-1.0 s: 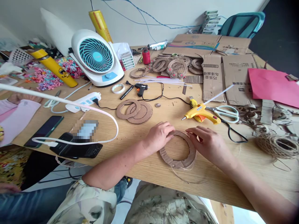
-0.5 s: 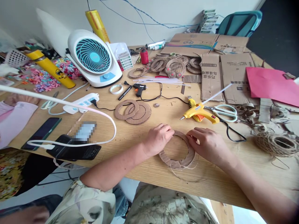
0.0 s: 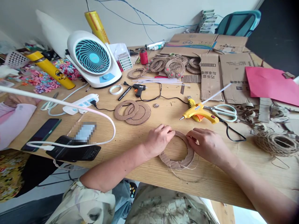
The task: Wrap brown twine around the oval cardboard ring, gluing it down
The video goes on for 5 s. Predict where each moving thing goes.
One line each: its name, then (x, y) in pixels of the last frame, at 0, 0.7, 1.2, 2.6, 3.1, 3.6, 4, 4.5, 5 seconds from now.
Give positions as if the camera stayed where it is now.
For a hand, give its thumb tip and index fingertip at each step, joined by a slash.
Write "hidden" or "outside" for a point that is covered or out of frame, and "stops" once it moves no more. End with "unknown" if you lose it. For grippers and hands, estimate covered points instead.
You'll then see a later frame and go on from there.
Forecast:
left hand: (169, 134)/(171, 135) (170, 135)/(174, 134) (171, 136)/(176, 134) (167, 138)/(169, 140) (169, 139)/(173, 137) (170, 138)/(176, 135) (169, 138)/(175, 135) (165, 139)/(171, 138) (168, 140)/(176, 136)
right hand: (189, 137)/(188, 139) (190, 137)/(188, 139) (190, 137)/(189, 140) (188, 137)/(185, 134) stops

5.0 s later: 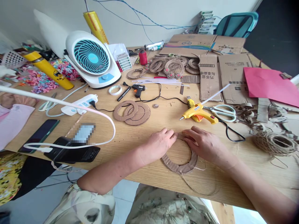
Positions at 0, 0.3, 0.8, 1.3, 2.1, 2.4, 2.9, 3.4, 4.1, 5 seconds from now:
oval cardboard ring: (179, 154) (179, 154) (183, 155) (186, 160) (185, 157) (186, 155) (184, 157) (186, 154) (177, 151) (178, 153)
brown twine strand: (189, 185) (190, 186) (194, 183) (195, 191) (195, 187) (194, 185) (194, 186) (196, 180) (199, 183) (192, 179)
left hand: (167, 141)/(176, 136) (173, 144)/(171, 135) (182, 143)/(176, 134) (186, 148)/(184, 136) (183, 134)/(177, 138) (182, 133)/(175, 137) (182, 133)/(175, 138) (178, 134)/(172, 138) (167, 133)/(162, 137) (172, 135)/(173, 134)
right hand: (186, 138)/(183, 135) (185, 141)/(183, 137) (182, 139)/(180, 136) (183, 139)/(184, 140) (184, 139)/(182, 140) (185, 139)/(184, 139) (183, 141)/(181, 141) (186, 137)/(184, 136) (207, 134)/(200, 129) (198, 124)/(195, 118)

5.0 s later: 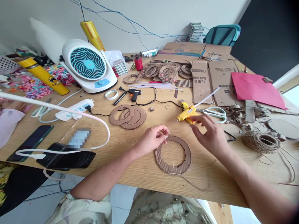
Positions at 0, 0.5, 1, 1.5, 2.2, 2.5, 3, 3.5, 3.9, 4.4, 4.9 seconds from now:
yellow hot glue gun: (190, 114) (190, 113) (187, 117) (185, 119) (182, 120) (182, 120) (182, 120) (184, 120) (183, 120) (184, 120) (185, 121)
left hand: (168, 137)/(168, 136) (159, 132)/(166, 131) (158, 131)/(165, 129) (165, 142)/(163, 134) stops
right hand: (191, 126)/(189, 120) (189, 121)/(195, 112) (189, 127)/(193, 114) (188, 128)/(193, 116) (187, 129)/(190, 117) (188, 128)/(190, 118) (188, 129)/(188, 117) (191, 127)/(192, 117) (189, 128)/(190, 117) (191, 127)/(192, 116) (194, 127)/(193, 117)

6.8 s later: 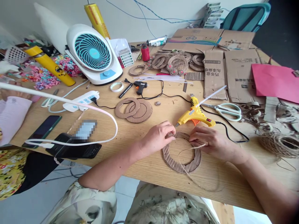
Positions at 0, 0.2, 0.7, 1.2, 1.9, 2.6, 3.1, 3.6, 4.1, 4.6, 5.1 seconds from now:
oval cardboard ring: (182, 152) (182, 152) (182, 153) (182, 153) (182, 153) (183, 154) (185, 157) (188, 155) (189, 151) stops
brown twine strand: (190, 178) (190, 178) (190, 178) (190, 178) (190, 178) (193, 179) (199, 181) (203, 175) (206, 173) (204, 171) (203, 172)
left hand: (173, 138)/(174, 137) (173, 138)/(176, 139) (171, 138)/(175, 138) (173, 138)/(177, 137) (174, 138)/(180, 136) (176, 143)/(172, 136) (178, 145)/(173, 136) (179, 144)/(176, 134) (183, 142)/(181, 135) (178, 131)/(177, 134) (178, 133)/(174, 135)
right hand: (194, 142)/(191, 144) (194, 142)/(191, 144) (195, 141)/(192, 143) (195, 141)/(192, 143) (194, 141)/(192, 143) (194, 141)/(192, 145) (193, 143)/(191, 143) (193, 141)/(188, 130) (196, 139)/(195, 127) (195, 137)/(191, 125) (193, 137)/(188, 126)

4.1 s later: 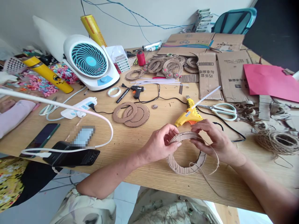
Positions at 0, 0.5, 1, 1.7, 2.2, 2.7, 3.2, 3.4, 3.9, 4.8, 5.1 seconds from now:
brown twine strand: (204, 174) (202, 173) (201, 174) (201, 176) (200, 177) (200, 175) (200, 175) (200, 175) (199, 179) (203, 181) (203, 181)
left hand: (180, 145)/(178, 137) (175, 133)/(174, 136) (175, 135)/(172, 138) (175, 137)/(171, 139) (175, 137)/(171, 139) (172, 135)/(167, 140) (169, 134)/(164, 140) (168, 131)/(164, 136) (181, 137)/(182, 133) (164, 136)/(169, 137) (162, 136)/(171, 137)
right hand: (193, 140)/(191, 129) (192, 139)/(187, 127) (190, 139)/(184, 128) (190, 141)/(183, 129) (188, 142)/(180, 130) (189, 140)/(183, 129) (187, 140)/(181, 130) (189, 142)/(184, 130) (187, 142)/(180, 137) (190, 127)/(195, 115) (190, 126)/(194, 116)

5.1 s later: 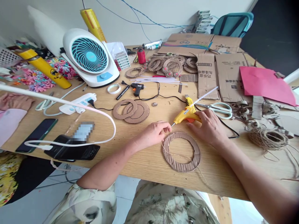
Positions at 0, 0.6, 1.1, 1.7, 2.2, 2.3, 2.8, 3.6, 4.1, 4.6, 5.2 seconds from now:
left hand: (161, 133)/(171, 133) (165, 133)/(169, 135) (171, 144)/(168, 135) stops
right hand: (188, 124)/(193, 114) (193, 125)/(197, 114) (193, 128)/(196, 116) (192, 127)/(196, 117) (194, 127)/(196, 118) (194, 127)/(196, 118) (195, 127)/(196, 119) (197, 127)/(197, 119) stops

